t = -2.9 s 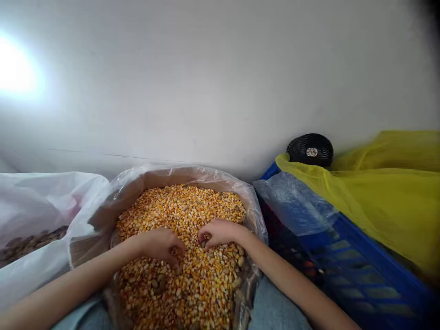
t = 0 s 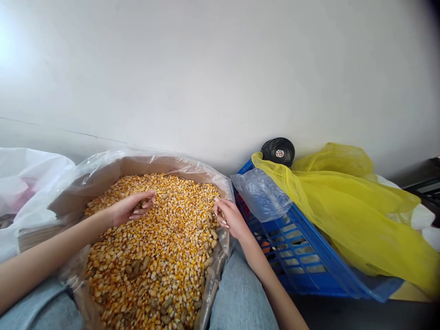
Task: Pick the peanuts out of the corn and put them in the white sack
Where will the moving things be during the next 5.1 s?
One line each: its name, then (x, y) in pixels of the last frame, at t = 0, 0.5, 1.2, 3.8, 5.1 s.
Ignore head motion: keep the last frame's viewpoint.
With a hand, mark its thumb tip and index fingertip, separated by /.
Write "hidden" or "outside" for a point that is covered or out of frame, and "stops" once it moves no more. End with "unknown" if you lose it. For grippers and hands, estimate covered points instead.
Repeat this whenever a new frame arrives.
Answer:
handful of peanuts: (221, 214) (221, 212) (221, 208) hidden (201, 210)
handful of peanuts: (140, 208) (145, 195) (144, 189) (151, 224) hidden
left hand: (155, 193)/(150, 204) (157, 197)/(153, 198) (154, 173)/(149, 182) (176, 211)/(164, 219) (165, 200)/(158, 210)
right hand: (217, 200)/(217, 210) (205, 222)/(208, 219) (215, 198)/(214, 202) unknown

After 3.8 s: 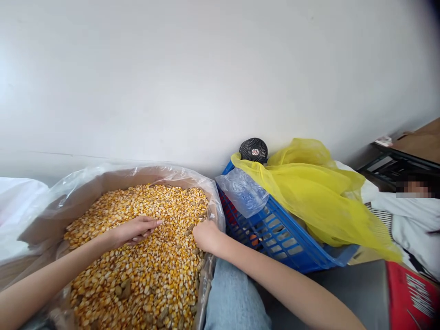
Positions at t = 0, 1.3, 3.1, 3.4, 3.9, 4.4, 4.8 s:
left hand: (164, 220)/(153, 230) (152, 211)/(145, 222) unknown

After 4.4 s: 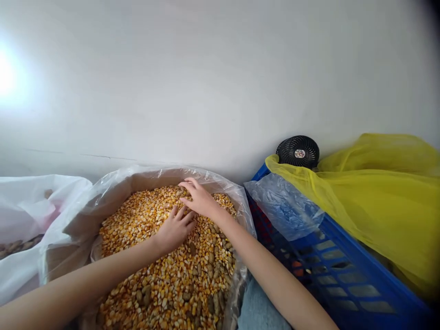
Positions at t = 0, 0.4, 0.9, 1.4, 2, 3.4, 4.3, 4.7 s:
handful of peanuts: hidden hidden hidden hidden hidden hidden (188, 202) (169, 208)
handful of peanuts: hidden hidden hidden hidden hidden hidden (147, 197) (145, 213)
left hand: (189, 234)/(197, 223) (215, 298)/(220, 276) (178, 211)/(176, 196) (164, 204)/(163, 193) (167, 206)/(168, 196) (157, 201)/(161, 193) (146, 189)/(153, 186) (154, 219)/(148, 219)
right hand: (185, 199)/(179, 187) (197, 195)/(193, 194) (204, 195)/(201, 195) (179, 216)/(184, 200) (179, 213)/(181, 198) (172, 202)/(170, 194) (192, 190)/(182, 194) (164, 212)/(165, 207)

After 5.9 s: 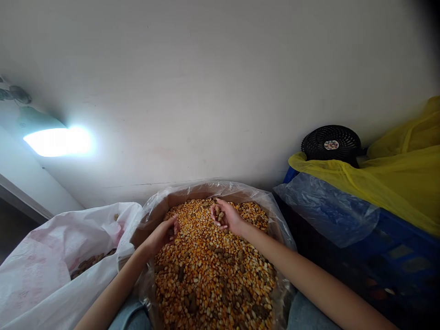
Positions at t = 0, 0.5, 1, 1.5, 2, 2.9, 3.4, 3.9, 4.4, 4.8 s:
handful of peanuts: (220, 215) (221, 217) (222, 218) (224, 217) (226, 215) (225, 217) (226, 223) (224, 224) (224, 214) (224, 207)
handful of peanuts: (170, 233) (177, 239) (183, 245) (173, 235) hidden hidden (154, 235) hidden hidden hidden
left hand: (177, 217)/(176, 231) (190, 259)/(189, 249) (190, 255)/(189, 249) (178, 224)/(180, 229) (189, 264)/(186, 270) (184, 268)/(184, 271) (157, 225)/(154, 234) unknown
right hand: (216, 201)/(214, 213) (214, 253)/(211, 248) (215, 207)/(216, 216) (222, 252)/(218, 250) (221, 206)/(221, 211) (218, 206)/(219, 213) (216, 212)/(218, 218) (215, 214)/(217, 221) (220, 212)/(219, 214) (207, 209)/(205, 205)

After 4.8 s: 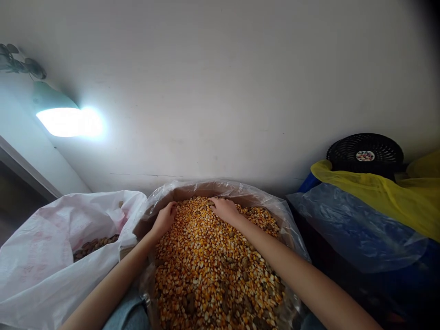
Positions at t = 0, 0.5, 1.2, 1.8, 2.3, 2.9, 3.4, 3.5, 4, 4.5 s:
handful of peanuts: (232, 208) (232, 200) hidden hidden hidden (227, 198) (224, 201) (223, 201) (223, 198) (227, 196)
left hand: (176, 209)/(178, 205) (191, 200)/(188, 201) (185, 194)/(188, 201) (201, 213)/(200, 213) (196, 204)/(195, 207) (206, 197)/(204, 200) (205, 207)/(204, 205) (205, 207)/(203, 205) (207, 209)/(206, 207) (226, 215)/(224, 216)
right hand: (213, 207)/(211, 203) (233, 189)/(227, 190) (212, 204)/(209, 203) (215, 200)/(215, 202) (217, 199)/(216, 199) (223, 189)/(225, 192) (222, 203)/(221, 201) (221, 203)/(221, 202) (218, 197)/(219, 200) (222, 190)/(222, 193)

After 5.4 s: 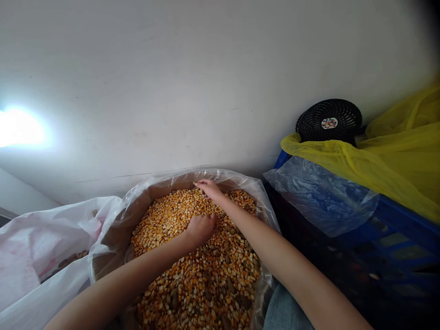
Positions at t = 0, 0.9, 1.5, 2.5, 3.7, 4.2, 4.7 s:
left hand: (213, 222)/(212, 221) (218, 232)/(218, 229) (219, 233)/(217, 230) (220, 235)/(219, 233) (111, 222)/(112, 213) (232, 233)/(231, 218) (231, 231)/(235, 225)

